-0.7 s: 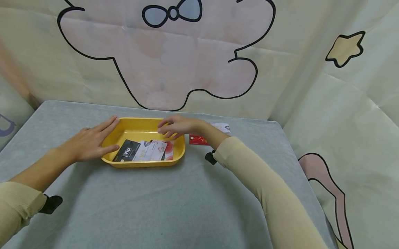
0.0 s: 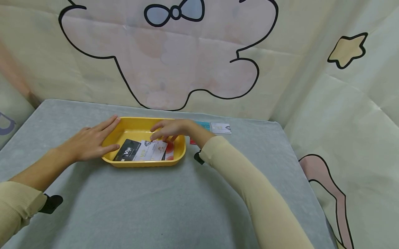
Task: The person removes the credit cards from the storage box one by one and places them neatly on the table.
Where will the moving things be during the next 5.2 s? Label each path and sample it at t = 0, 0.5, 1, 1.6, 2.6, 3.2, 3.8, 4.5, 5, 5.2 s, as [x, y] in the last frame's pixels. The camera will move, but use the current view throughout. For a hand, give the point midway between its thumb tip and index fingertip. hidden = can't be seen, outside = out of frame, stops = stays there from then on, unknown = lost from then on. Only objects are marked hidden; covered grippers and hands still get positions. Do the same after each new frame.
pale pink patterned card: [157, 151] [157, 152] [157, 151] [159, 150] [163, 148] [176, 135] [199, 127] [220, 132] [224, 137] [225, 138]
right hand: [152, 137] [152, 139] [151, 139] [156, 136] [164, 139] [179, 124] [206, 118] [228, 124] [233, 131] [234, 132]

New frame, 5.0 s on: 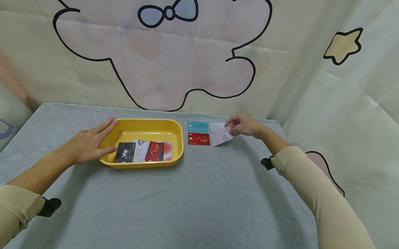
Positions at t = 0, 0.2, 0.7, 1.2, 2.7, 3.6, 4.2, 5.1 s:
right hand: [231, 130] [232, 131] [233, 136] [233, 136] [191, 120] [164, 129] [149, 131] [133, 135]

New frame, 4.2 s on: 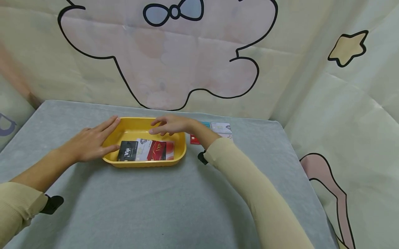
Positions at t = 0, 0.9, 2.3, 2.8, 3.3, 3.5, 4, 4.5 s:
black VIP card: [128, 151] [128, 151] [128, 152] [130, 150] [130, 149] [131, 149] [145, 145] [165, 133]
right hand: [152, 130] [136, 134] [131, 140] [135, 139] [132, 139] [135, 139] [148, 137] [169, 127]

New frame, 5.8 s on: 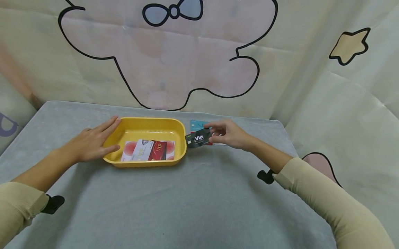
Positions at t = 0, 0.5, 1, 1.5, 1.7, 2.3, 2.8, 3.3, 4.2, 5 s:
black VIP card: [199, 138] [204, 144] [202, 150] stops
right hand: [209, 134] [213, 141] [211, 148] [212, 152] [212, 152] [212, 155] [211, 152] [191, 131] [158, 137] [152, 138]

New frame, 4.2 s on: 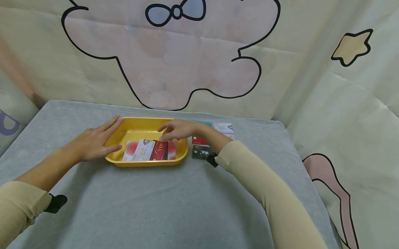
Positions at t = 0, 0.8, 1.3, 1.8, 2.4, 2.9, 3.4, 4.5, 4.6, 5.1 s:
white card with blue emblem: [144, 150] [144, 150] [144, 150] [143, 151] [143, 150] [143, 149] [144, 148] [166, 146] [168, 143] [186, 138]
right hand: [160, 137] [153, 138] [146, 140] [143, 141] [146, 140] [146, 139] [146, 141] [166, 138] [170, 136] [194, 131]

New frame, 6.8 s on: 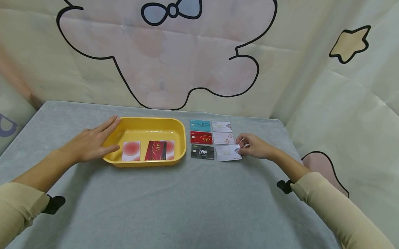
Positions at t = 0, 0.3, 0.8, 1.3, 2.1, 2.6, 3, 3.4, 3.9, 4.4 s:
right hand: [241, 149] [240, 150] [239, 151] [238, 151] [200, 128] [179, 130] [172, 133] [166, 137] [157, 142] [156, 143]

